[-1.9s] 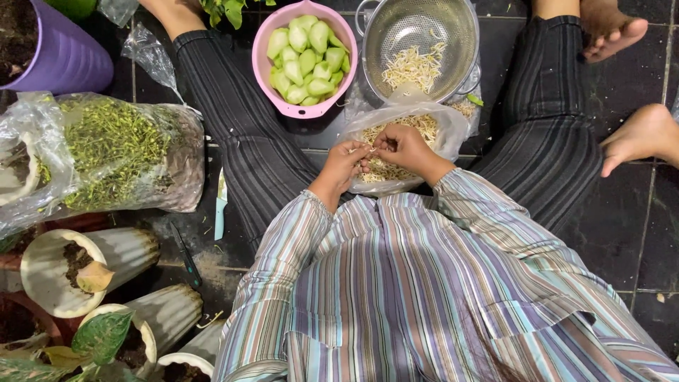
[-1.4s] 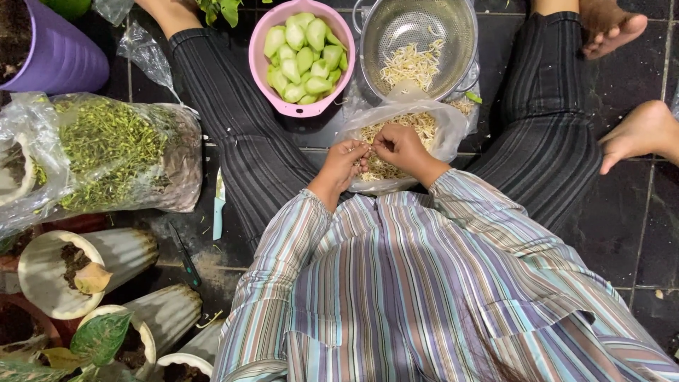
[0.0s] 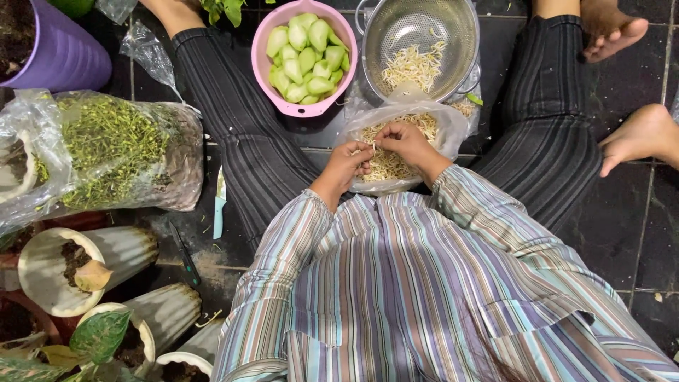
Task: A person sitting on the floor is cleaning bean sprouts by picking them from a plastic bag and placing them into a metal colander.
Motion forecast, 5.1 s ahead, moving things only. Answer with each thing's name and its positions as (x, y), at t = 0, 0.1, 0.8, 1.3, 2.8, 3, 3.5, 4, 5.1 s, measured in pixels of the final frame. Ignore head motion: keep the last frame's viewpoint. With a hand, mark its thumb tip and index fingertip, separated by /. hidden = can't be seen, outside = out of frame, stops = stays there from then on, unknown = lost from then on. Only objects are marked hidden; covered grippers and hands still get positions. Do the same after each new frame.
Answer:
left hand: (373, 152)/(371, 149) (372, 150)/(369, 149) (368, 147)/(364, 147) (369, 150)/(368, 147) (371, 146)/(370, 149) (371, 147)/(369, 149) (355, 142)/(358, 140) (360, 142)/(362, 141) (374, 154)/(374, 150)

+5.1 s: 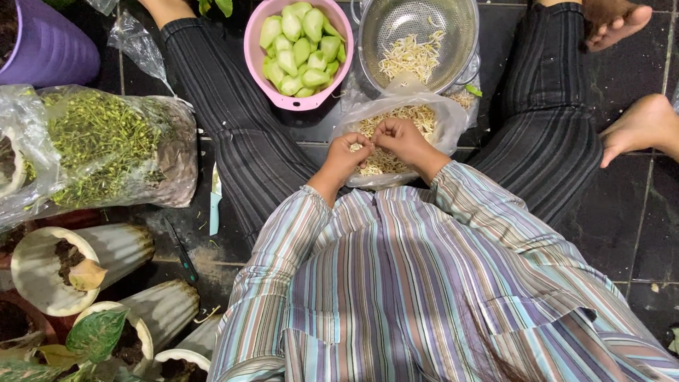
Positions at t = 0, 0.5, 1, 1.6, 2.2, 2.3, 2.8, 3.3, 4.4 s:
left hand: (373, 148)/(372, 145) (356, 136)/(357, 139) (370, 141)/(371, 138) (365, 137)/(368, 132) (369, 144)/(369, 142) (368, 144)/(368, 142) (360, 144)/(365, 146) (363, 149)/(365, 149) (362, 143)/(363, 143)

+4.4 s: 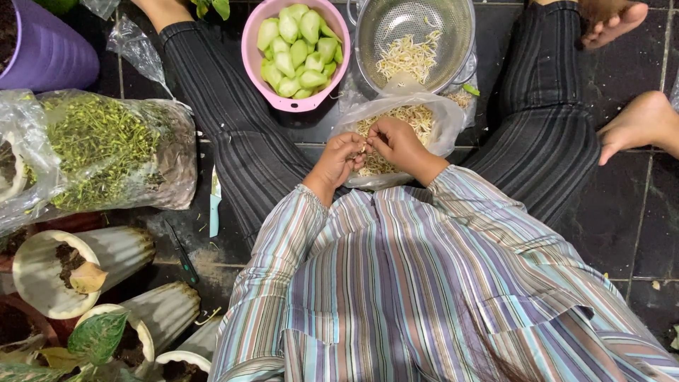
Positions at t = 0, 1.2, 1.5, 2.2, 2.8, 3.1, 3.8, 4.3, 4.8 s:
left hand: (362, 145)/(363, 144) (357, 150)/(367, 135) (347, 139)/(354, 135) (362, 143)/(364, 139) (369, 149)/(366, 146) (366, 148)/(363, 144) (365, 146)/(362, 140) (362, 143)/(360, 140) (374, 150)/(370, 145)
right hand: (371, 137)/(372, 137) (478, 94)/(484, 98) (396, 126)/(398, 131) (384, 142)/(380, 138) (375, 153)/(368, 137) (376, 152)/(373, 147) (378, 146)/(375, 139) (385, 159)/(381, 155) (376, 148)/(375, 144)

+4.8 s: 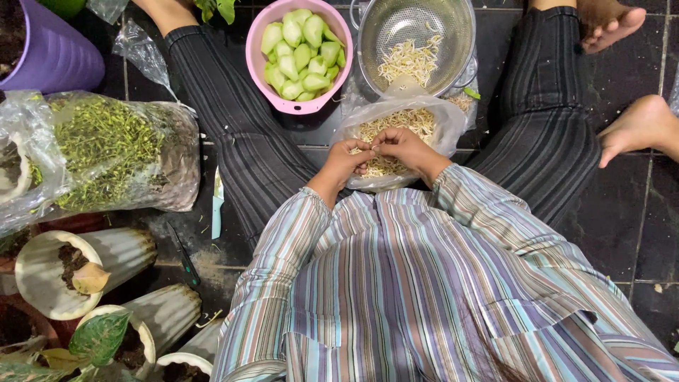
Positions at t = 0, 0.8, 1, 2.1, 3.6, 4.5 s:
left hand: (374, 152)/(370, 148) (369, 151)/(368, 146) (368, 150)/(367, 147) (361, 143)/(362, 139) (362, 145)/(364, 142) (370, 146)/(369, 146)

